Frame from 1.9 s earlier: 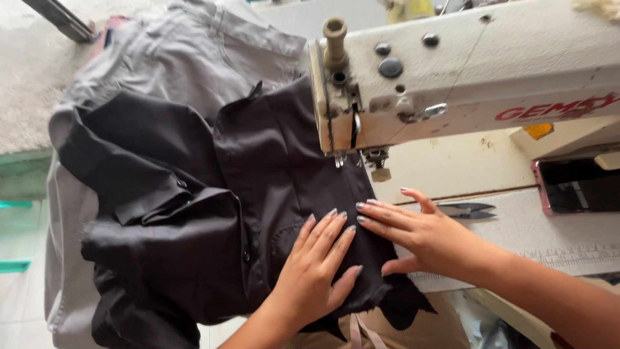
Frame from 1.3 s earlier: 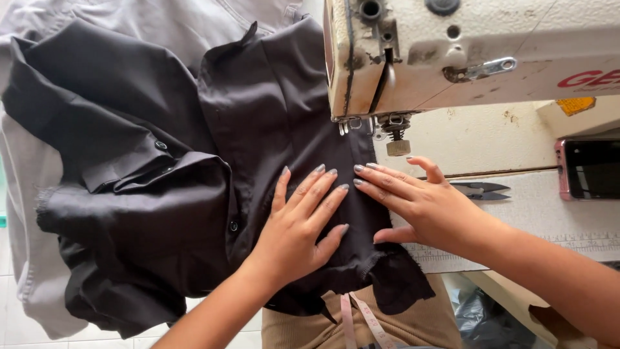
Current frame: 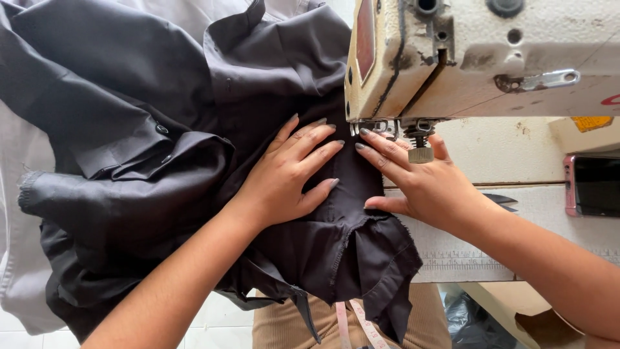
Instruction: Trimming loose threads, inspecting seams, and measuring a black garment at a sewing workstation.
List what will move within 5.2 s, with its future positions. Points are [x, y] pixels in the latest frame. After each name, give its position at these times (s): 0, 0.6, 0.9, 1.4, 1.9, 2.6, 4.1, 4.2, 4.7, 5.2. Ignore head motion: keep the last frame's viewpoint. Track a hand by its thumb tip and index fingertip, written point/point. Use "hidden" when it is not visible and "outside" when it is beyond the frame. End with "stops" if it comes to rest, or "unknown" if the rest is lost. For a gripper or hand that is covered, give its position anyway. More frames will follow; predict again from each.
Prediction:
black button-up shirt: [218, 155] [218, 159] [217, 160] [220, 169] [215, 172] [211, 158] [204, 141] [204, 140] stops
left hand: [331, 179]/[340, 145] [333, 172]/[340, 137] [307, 182]/[304, 143] [113, 281]/[90, 288] outside [362, 224]/[359, 198] [339, 186]/[342, 158] [339, 182]/[342, 154] [337, 168]/[341, 136] [312, 160]/[324, 134]
right hand: [369, 205]/[362, 145] [372, 189]/[369, 142] [379, 192]/[366, 169] [417, 216]/[369, 195] [408, 207]/[369, 198] [417, 215]/[373, 197] [387, 196]/[363, 173] [388, 195]/[363, 170] [383, 181]/[363, 153] [382, 165]/[360, 147]

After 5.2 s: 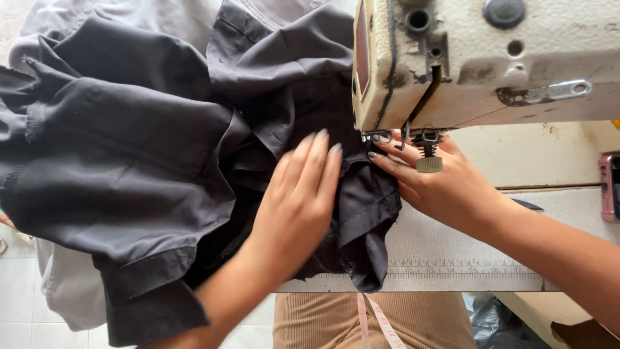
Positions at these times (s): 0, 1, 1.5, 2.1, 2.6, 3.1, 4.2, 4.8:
pink measuring tape: [368, 316] [368, 316] [368, 316] [368, 316] [368, 316] [368, 316] [367, 341] [383, 310]
left hand: [325, 177]/[337, 150] [329, 217]/[342, 191] [313, 270]/[322, 245] [336, 269]/[320, 237] [336, 295]/[342, 290] [372, 276]/[362, 258] [364, 297]/[356, 313] [365, 308]/[371, 299]
right hand: [399, 176]/[376, 158] [404, 183]/[391, 181] [409, 190]/[390, 186] [426, 218]/[396, 196] [388, 204]/[412, 204] [393, 205]/[390, 187] [384, 344]/[394, 347] outside/[384, 342]

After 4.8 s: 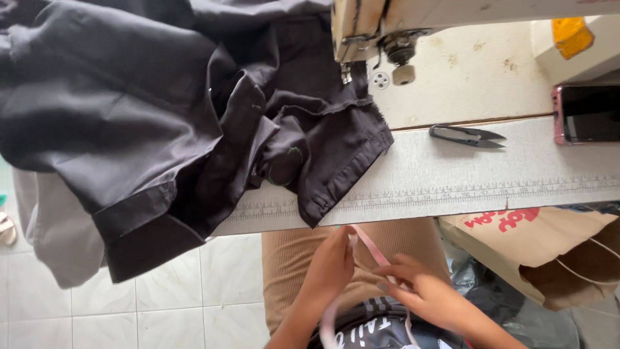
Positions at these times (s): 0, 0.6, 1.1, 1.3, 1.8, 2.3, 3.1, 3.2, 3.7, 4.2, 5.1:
pink measuring tape: [366, 247] [353, 274] [384, 168] [374, 131] [360, 143] [363, 139] [335, 161] [331, 165] [323, 170] [315, 171] [303, 173]
left hand: [350, 245]/[355, 237] [247, 304]/[254, 291] [345, 186]/[353, 162] [354, 153]/[372, 157] [334, 174]/[343, 151] [337, 176]/[351, 161] [304, 209]/[309, 220] [306, 214]/[311, 228] [299, 225]/[306, 236] [294, 228]/[298, 241] [291, 230]/[292, 243]
right hand: [379, 285]/[369, 277] [418, 260]/[409, 253] [410, 183]/[396, 156] [412, 162]/[388, 142] [413, 168]/[396, 149] [399, 173]/[384, 141] [402, 173]/[382, 144] [403, 171]/[382, 144] [403, 170]/[381, 144] [402, 171]/[378, 146] [396, 173]/[375, 153]

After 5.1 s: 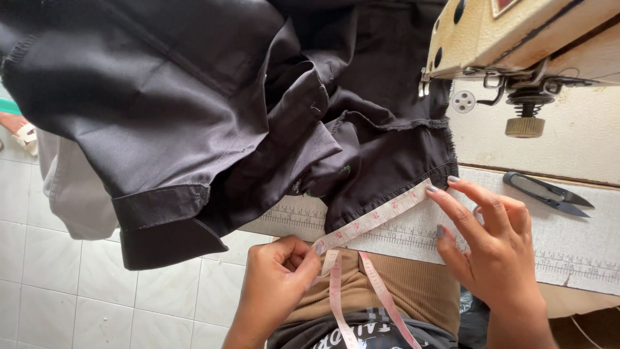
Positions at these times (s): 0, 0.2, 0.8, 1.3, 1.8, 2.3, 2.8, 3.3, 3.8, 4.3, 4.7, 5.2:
black button-up shirt: [258, 87] [258, 87] [258, 87] [258, 87] [253, 86] [251, 88] [254, 86] [256, 75] [252, 66] [247, 48] [258, 52] [253, 55]
pink measuring tape: [356, 227] [357, 226] [366, 282] stops
left hand: [316, 255]/[314, 271] [314, 257]/[312, 273] [403, 199]/[431, 179] [400, 204]/[430, 185] [393, 154]/[420, 126] [395, 150]/[422, 133] [394, 138]/[421, 124] [394, 120]/[422, 107] [398, 101]/[410, 94] [403, 93]/[420, 83] [426, 147]/[428, 148] [412, 164]/[417, 149]
right hand: [449, 224]/[432, 197] [448, 223]/[433, 196] [447, 229]/[434, 195] [464, 214]/[441, 177] [465, 218]/[433, 183] [466, 226]/[439, 183] [457, 221]/[437, 174] [451, 211]/[435, 158] [450, 201]/[433, 146] [440, 200]/[428, 139] [436, 202]/[429, 139] [452, 191]/[434, 139]

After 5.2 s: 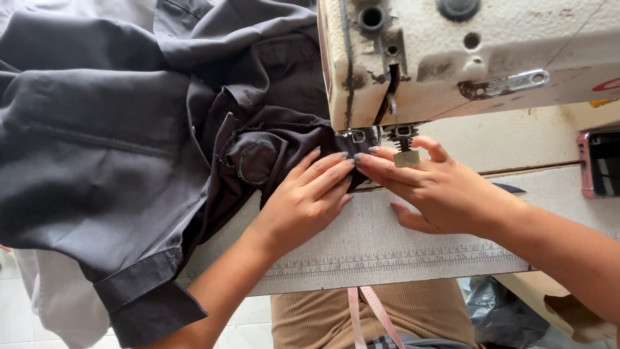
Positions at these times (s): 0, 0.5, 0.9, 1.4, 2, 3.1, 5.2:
left hand: [350, 193]/[350, 179] [345, 192]/[345, 183] [335, 174]/[336, 168] [331, 156]/[332, 152] [330, 156]/[330, 156] [325, 143]/[329, 138] [320, 145]/[328, 145]
right hand: [400, 204]/[364, 166] [403, 204]/[364, 164] [395, 198]/[360, 154] [391, 185]/[357, 141] [395, 185]/[359, 147] [390, 177]/[366, 136] unknown

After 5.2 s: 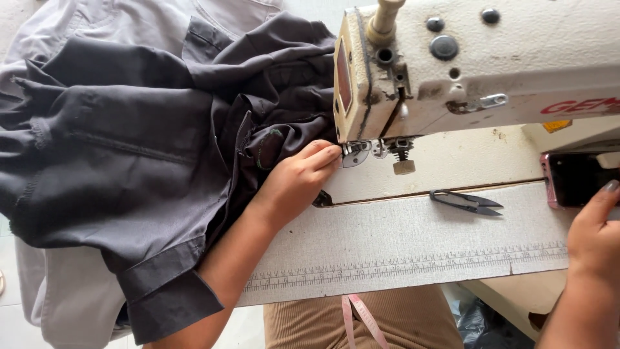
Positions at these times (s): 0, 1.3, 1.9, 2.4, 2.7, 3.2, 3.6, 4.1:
black button-up shirt: [203, 145] [188, 183] [191, 188] stops
black thread snips: [466, 202] [466, 202] [410, 329] [315, 256] [312, 239] [352, 236] [362, 235] [361, 236]
left hand: [327, 161]/[334, 161] [263, 243]/[269, 253] [362, 329]/[388, 303] [320, 257]/[324, 245] [315, 242]/[317, 223] [358, 250]/[348, 226] [364, 238]/[354, 242] [366, 245]/[354, 232]

